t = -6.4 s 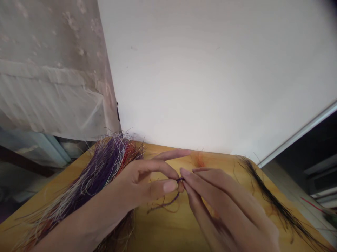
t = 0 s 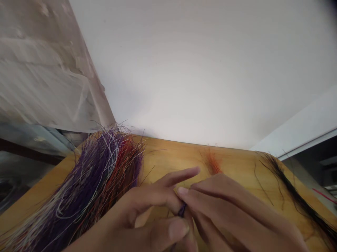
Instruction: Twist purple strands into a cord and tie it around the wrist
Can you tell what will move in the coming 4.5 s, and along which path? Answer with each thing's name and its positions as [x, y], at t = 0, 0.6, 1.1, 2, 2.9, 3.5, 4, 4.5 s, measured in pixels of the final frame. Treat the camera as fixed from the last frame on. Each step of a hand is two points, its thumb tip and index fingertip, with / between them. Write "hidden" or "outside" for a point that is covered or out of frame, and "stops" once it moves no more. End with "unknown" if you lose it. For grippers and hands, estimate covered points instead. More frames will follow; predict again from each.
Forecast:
twisted purple cord: [182, 211] [180, 207] [184, 205] [180, 206] [179, 207] [176, 218] [181, 193] [193, 195]
left hand: [184, 224]/[199, 222] [179, 222]/[193, 206] [178, 226]/[182, 246] [188, 210]/outside unknown

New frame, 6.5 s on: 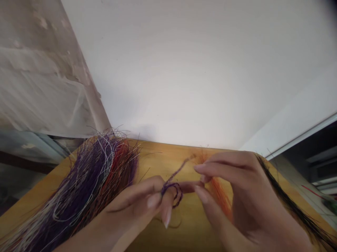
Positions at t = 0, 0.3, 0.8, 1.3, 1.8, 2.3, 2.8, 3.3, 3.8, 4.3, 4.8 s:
twisted purple cord: [168, 185] [171, 189] [173, 184] [170, 186] [171, 190] [171, 190] [184, 162] [191, 165] [199, 168] [187, 171] [159, 191]
left hand: [159, 193]/[164, 219] [164, 189]/[171, 220] [157, 179]/[166, 174] [151, 175]/[153, 176] [171, 193]/[167, 199] [167, 191]/[170, 202] [157, 200]/[171, 185] [175, 226]/[193, 205] [186, 239]/[199, 215] [177, 214]/[186, 190] outside/[211, 251]
right hand: [198, 186]/[195, 177] [182, 187]/[175, 189] [179, 184]/[176, 186] [178, 181]/[178, 189] [176, 185]/[180, 197] [175, 188]/[179, 204] [193, 174]/[186, 178] unknown

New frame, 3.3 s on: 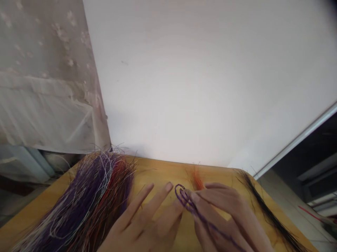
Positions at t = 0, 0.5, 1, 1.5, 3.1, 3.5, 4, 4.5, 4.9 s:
twisted purple cord: [180, 178] [186, 180] [177, 182] [155, 202] [159, 230] [146, 225] [135, 213] [120, 201] [129, 199]
left hand: [167, 232]/[182, 213] [175, 244]/[187, 223] [169, 220]/[177, 201] outside/[194, 251] [167, 238]/[173, 238] [160, 231]/[189, 207] outside/[180, 186] [148, 223]/[165, 169] [147, 209]/[166, 172]

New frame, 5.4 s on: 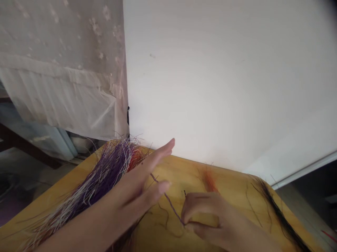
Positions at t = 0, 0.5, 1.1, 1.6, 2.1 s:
twisted purple cord: [171, 204] [183, 176] [179, 225] outside [202, 202]
left hand: [165, 180]/[177, 147] [146, 157]/[184, 148] outside outside [193, 219]/[202, 203]
right hand: [184, 228]/[184, 233] [207, 179]/[201, 177] [200, 223]/[192, 233] outside [219, 222]/[221, 218]

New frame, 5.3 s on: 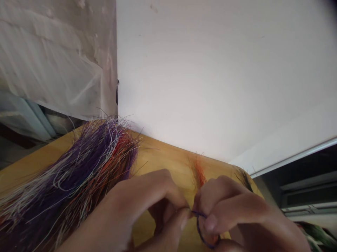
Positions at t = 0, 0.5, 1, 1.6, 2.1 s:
twisted purple cord: [199, 217] [199, 214] [193, 191] [191, 199] [182, 201]
left hand: [188, 216]/[179, 236] [187, 215]/[192, 224] [190, 198]/[188, 226] [193, 202]/[185, 224] [183, 193]/[177, 214]

